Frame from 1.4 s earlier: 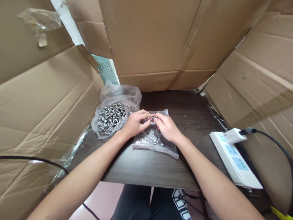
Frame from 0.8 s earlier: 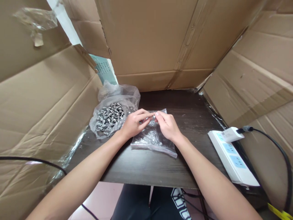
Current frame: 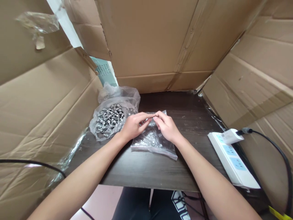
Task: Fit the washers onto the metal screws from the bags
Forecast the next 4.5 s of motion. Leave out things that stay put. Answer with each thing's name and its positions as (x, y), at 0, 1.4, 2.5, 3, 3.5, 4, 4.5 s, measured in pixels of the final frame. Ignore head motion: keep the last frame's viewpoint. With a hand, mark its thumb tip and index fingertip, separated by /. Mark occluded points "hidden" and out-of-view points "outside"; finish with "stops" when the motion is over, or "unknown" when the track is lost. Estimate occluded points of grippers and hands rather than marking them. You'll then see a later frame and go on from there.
right hand: (154, 116)/(156, 123) (155, 115)/(156, 121) (151, 121)/(150, 116) (155, 115)/(156, 120) (154, 117)/(151, 115) (153, 117)/(149, 116) (151, 119)/(150, 117)

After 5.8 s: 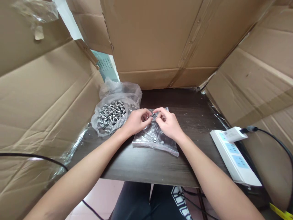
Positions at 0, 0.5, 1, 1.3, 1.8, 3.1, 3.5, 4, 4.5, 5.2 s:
left hand: (152, 119)/(152, 117) (155, 119)/(154, 113) (152, 119)/(155, 115) (150, 120)/(154, 113) (152, 119)/(156, 113) (152, 118)/(155, 111) (153, 120)/(156, 110) (152, 117)/(154, 108) (152, 118)/(156, 109) (153, 118)/(156, 109)

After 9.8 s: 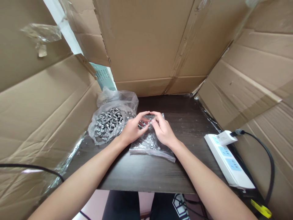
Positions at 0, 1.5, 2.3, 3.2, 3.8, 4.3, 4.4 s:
left hand: (148, 125)/(150, 113) (148, 124)/(149, 114) (149, 124)/(152, 121) stops

